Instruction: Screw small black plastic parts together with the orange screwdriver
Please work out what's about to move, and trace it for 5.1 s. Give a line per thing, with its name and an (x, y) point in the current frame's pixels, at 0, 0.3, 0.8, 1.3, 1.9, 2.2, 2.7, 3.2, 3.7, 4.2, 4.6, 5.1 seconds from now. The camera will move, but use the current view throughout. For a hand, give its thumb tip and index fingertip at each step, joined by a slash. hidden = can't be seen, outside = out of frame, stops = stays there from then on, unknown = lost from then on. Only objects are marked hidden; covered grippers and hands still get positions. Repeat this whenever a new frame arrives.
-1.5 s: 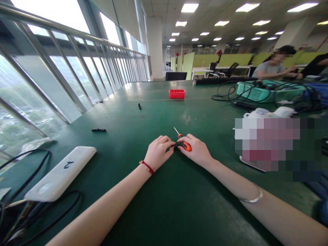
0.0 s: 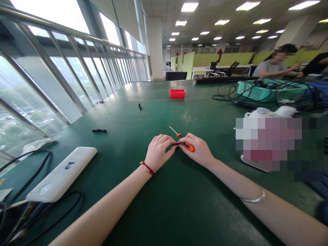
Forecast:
orange and black screwdriver: (183, 140) (189, 136) (188, 138) (188, 139) (187, 139) (187, 139) (186, 139) (187, 139) (195, 133) (201, 136) (201, 136) (195, 129)
small black plastic part: (177, 144) (178, 149) (160, 145) (114, 152) (113, 150) (113, 151) (112, 151) (124, 152) (179, 151) stops
left hand: (176, 146)/(176, 145) (176, 151)/(177, 151) (160, 148)/(160, 148) (113, 153)/(112, 154) (111, 150)/(108, 151) (110, 151)/(108, 151) (110, 152)/(107, 150) (122, 153)/(124, 153) (178, 151)/(179, 151) stops
right hand: (181, 146)/(178, 144) (187, 139)/(184, 139) (186, 142)/(183, 141) (186, 143)/(183, 142) (186, 144)/(183, 143) (186, 144)/(183, 142) (185, 144)/(182, 143) (184, 143)/(182, 142) (195, 131)/(197, 131) (200, 130)/(203, 135) (199, 129)/(203, 135) (192, 119)/(196, 126)

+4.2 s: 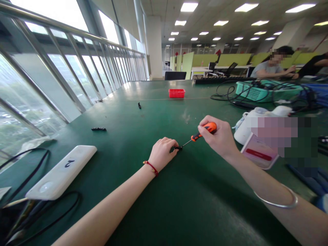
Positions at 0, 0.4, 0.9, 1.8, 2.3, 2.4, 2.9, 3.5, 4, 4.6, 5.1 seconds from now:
orange and black screwdriver: (200, 135) (200, 134) (195, 127) (192, 127) stops
right hand: (199, 128)/(203, 133) (199, 128)/(202, 133) (192, 118)/(196, 125) (189, 121)/(190, 121) (187, 119)/(191, 124) (188, 120)/(190, 123) (188, 120)/(190, 123) (187, 123)/(187, 122) (187, 122)/(190, 126) (185, 120)/(190, 127) (186, 124)/(188, 122)

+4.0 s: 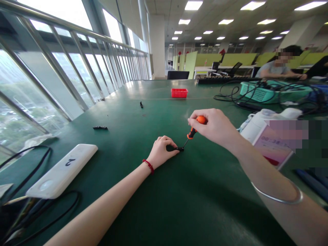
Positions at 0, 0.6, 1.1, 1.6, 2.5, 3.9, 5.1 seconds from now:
orange and black screwdriver: (194, 130) (194, 130) (193, 130) (193, 131) (188, 132) (185, 129) (188, 131)
right hand: (190, 122)/(193, 127) (188, 120)/(193, 128) (189, 125)/(191, 123) (187, 123)/(191, 125) (183, 123)/(189, 130) (182, 123)/(184, 121) (183, 127)/(185, 119)

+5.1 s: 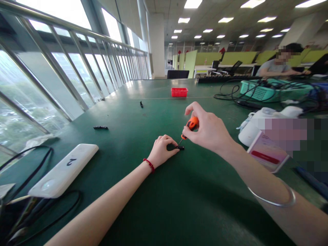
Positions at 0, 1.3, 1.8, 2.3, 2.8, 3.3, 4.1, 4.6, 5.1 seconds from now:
orange and black screwdriver: (188, 130) (186, 128) (188, 131) (187, 130) (184, 127) (188, 131) (184, 138) stops
left hand: (178, 150)/(177, 148) (178, 150)/(177, 147) (178, 150)/(177, 148) (178, 150)/(177, 148) (178, 150)/(177, 148) (178, 150)/(177, 148) (177, 144)/(176, 141) stops
right hand: (183, 126)/(185, 118) (181, 124)/(185, 116) (179, 123)/(186, 120) (180, 126)/(184, 122) (180, 127)/(183, 118) (181, 128)/(182, 134) (180, 145)/(179, 142) stops

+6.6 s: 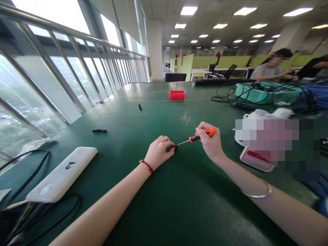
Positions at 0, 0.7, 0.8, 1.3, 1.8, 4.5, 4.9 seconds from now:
orange and black screwdriver: (198, 137) (197, 137) (196, 136) (191, 132) (196, 138) hidden (189, 134)
right hand: (197, 129)/(200, 138) (196, 130)/(199, 137) (195, 132)/(198, 131) (189, 135)/(192, 123) (195, 131)/(193, 137) unknown

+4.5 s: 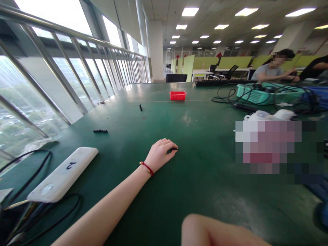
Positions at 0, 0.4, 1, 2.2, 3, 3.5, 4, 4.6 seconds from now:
orange and black screwdriver: hidden (189, 136) (183, 143) (190, 139) stops
small black plastic part: (175, 149) (175, 147) (178, 147) (169, 146) (116, 145) stops
left hand: (176, 151)/(178, 151) (176, 149)/(176, 148) (178, 150)/(177, 149) (168, 147)/(168, 147) (114, 141)/(111, 142) (116, 142)/(113, 143) stops

